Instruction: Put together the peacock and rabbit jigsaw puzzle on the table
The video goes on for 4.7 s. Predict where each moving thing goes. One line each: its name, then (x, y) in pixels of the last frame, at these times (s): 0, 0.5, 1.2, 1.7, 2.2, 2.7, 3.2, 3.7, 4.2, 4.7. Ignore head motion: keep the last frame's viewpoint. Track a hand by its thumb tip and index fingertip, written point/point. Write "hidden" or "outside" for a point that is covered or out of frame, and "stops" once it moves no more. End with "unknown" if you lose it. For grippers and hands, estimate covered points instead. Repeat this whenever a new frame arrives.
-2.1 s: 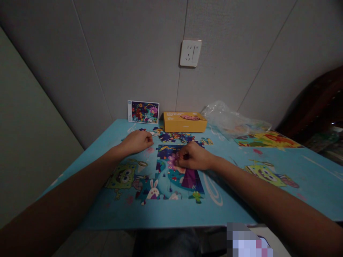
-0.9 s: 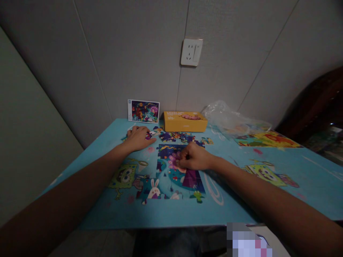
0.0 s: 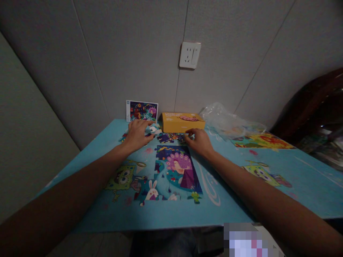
white and purple puzzle piece: (153, 130) (164, 138) hidden hidden hidden hidden hidden hidden hidden hidden
blue puzzle piece with pink patch: (182, 138) (186, 136) (174, 138) (175, 137) (174, 137) (167, 133) (166, 133) (165, 134) (164, 136) (165, 138)
left hand: (153, 134)/(153, 124) (161, 143)/(164, 133) (165, 146)/(171, 133) (166, 145)/(168, 141) (168, 146)/(176, 139) (161, 138)/(167, 129) (161, 137)/(165, 130) (162, 139)/(165, 130) (161, 137)/(165, 133) (161, 139)/(166, 135)
right hand: (186, 138)/(186, 135) (186, 139)/(185, 133) (179, 136)/(181, 134) (180, 134)/(183, 137) (177, 137)/(180, 137) (188, 137)/(190, 134) (187, 138)/(187, 135) (186, 138)/(189, 132) (187, 139)/(190, 133) (187, 138)/(194, 133)

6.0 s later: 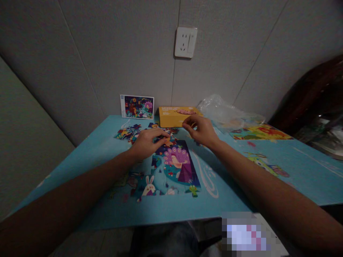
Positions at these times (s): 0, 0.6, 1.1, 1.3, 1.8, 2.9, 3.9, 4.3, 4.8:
blue and yellow puzzle piece: hidden (194, 134) (188, 126) (191, 132) hidden hidden hidden hidden hidden
dark purple edge puzzle piece: hidden hidden hidden hidden hidden hidden (152, 130) (164, 129) (175, 129)
left hand: (167, 139)/(170, 138) (168, 145)/(172, 137) (159, 135)/(160, 125) (157, 137)/(160, 130) (159, 137)/(158, 132) (157, 136)/(160, 132) (151, 131)/(151, 125) (158, 129)/(161, 128) (134, 126)/(132, 124)
right hand: (184, 126)/(183, 127) (188, 135)/(192, 131) (190, 126)/(191, 128) (194, 129)/(200, 128) (172, 137)/(171, 133) (174, 134)/(177, 135) (171, 138)/(171, 137) (170, 142)/(162, 135) (173, 136)/(173, 133)

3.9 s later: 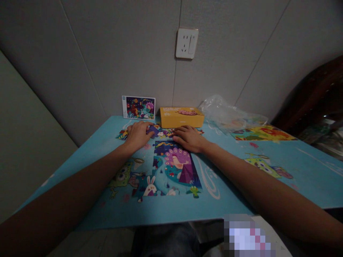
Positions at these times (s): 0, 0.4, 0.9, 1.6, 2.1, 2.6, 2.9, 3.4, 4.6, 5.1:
dark purple edge puzzle piece: (153, 131) (165, 130) (176, 130) (174, 132) hidden hidden hidden hidden hidden hidden
dark multicolored puzzle piece: hidden hidden (138, 128) (138, 128) (162, 131) (182, 129) hidden hidden hidden hidden
green and yellow patterned puzzle piece: hidden hidden hidden hidden (118, 137) (122, 136) (127, 134) (139, 130) hidden hidden
left hand: (153, 132)/(152, 125) (159, 130)/(162, 128) (136, 127)/(134, 125) (141, 130)/(137, 124) (166, 140)/(168, 122) (123, 128)/(118, 130) (134, 134)/(122, 138) (142, 120)/(142, 122) (144, 130)/(136, 129) (144, 131)/(134, 131)
right hand: (172, 138)/(172, 137) (171, 143)/(163, 136) (175, 136)/(174, 134) (174, 138)/(174, 135) (169, 151)/(161, 135) (175, 136)/(174, 135) (174, 138)/(174, 134) (172, 142)/(168, 131) (172, 137)/(171, 133) (170, 141)/(169, 138)

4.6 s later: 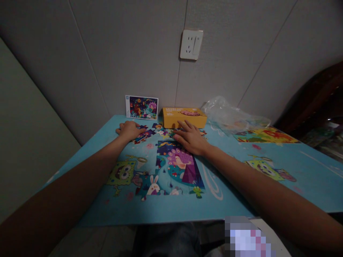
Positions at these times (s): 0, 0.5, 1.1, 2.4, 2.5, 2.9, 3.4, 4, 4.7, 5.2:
dark blue puzzle piece with red tab: hidden hidden (142, 120) (169, 133) (169, 133) (167, 132) (169, 141) (157, 160) (155, 164) (154, 165)
left hand: (146, 130)/(139, 128) (146, 130)/(137, 130) (142, 121)/(140, 112) (163, 132)/(165, 128) (163, 132)/(165, 127) (162, 131)/(163, 127) (161, 141)/(168, 138) (162, 152)/(166, 149) (163, 149)/(166, 148) (160, 156)/(168, 148)
right hand: (174, 137)/(173, 133) (172, 141)/(171, 138) (166, 164)/(158, 152) (176, 137)/(175, 136) (176, 138)/(175, 135) (179, 139)/(172, 131) (176, 139)/(171, 138) (165, 159)/(156, 158) (160, 163)/(157, 163) (160, 168)/(157, 168)

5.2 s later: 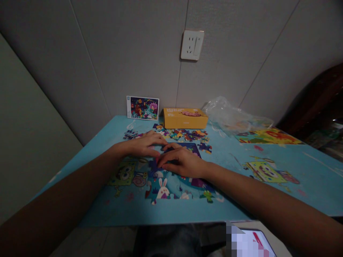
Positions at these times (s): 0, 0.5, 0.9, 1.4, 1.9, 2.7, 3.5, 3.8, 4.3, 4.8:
light blue patterned puzzle piece: (131, 135) (131, 135) (131, 135) (131, 135) (131, 135) (131, 135) (131, 135) (131, 135) (136, 131) (139, 128)
left hand: (162, 157)/(170, 149) (160, 162)/(163, 153) (158, 162)/(156, 159) (156, 171)/(156, 161) (157, 176)/(158, 162) (159, 151)/(161, 153) (160, 153)/(162, 153) (160, 151)/(162, 153) (136, 131)/(133, 131) (147, 133)/(144, 128)
right hand: (162, 169)/(159, 170) (179, 155)/(166, 155) (176, 160)/(167, 165) (176, 160)/(167, 164) (177, 158)/(166, 159) (177, 162)/(163, 155) (174, 166)/(162, 167) (176, 163)/(164, 165) (184, 148)/(178, 150) (181, 152)/(175, 154)

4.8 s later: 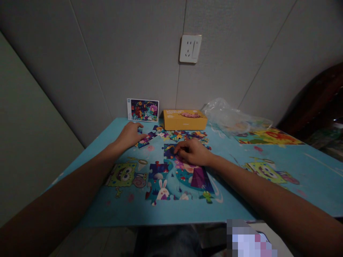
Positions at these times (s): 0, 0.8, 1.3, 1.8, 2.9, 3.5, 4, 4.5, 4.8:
light blue patterned puzzle piece: (139, 130) (162, 134) (172, 133) (178, 136) hidden hidden hidden hidden hidden
dark blue puzzle piece with orange marks: hidden (134, 135) (137, 134) (139, 134) (166, 133) (165, 135) (168, 136) (166, 137) hidden
purple and pink puzzle piece: (143, 143) (143, 143) (143, 143) (143, 143) hidden hidden (144, 141) (142, 129) (160, 133)
left hand: (147, 135)/(144, 130) (166, 142)/(168, 129) (146, 125)/(147, 124) (143, 137)/(137, 135) (162, 141)/(163, 128) (160, 134)/(159, 129) (148, 148)/(142, 140) (147, 130)/(147, 126) (162, 132)/(161, 131)
right hand: (181, 153)/(175, 156) (176, 151)/(166, 140) (179, 145)/(174, 129) (174, 146)/(174, 136) (172, 157)/(165, 132) (174, 154)/(165, 132) (175, 151)/(165, 134) (174, 154)/(163, 135) (173, 157)/(163, 133)

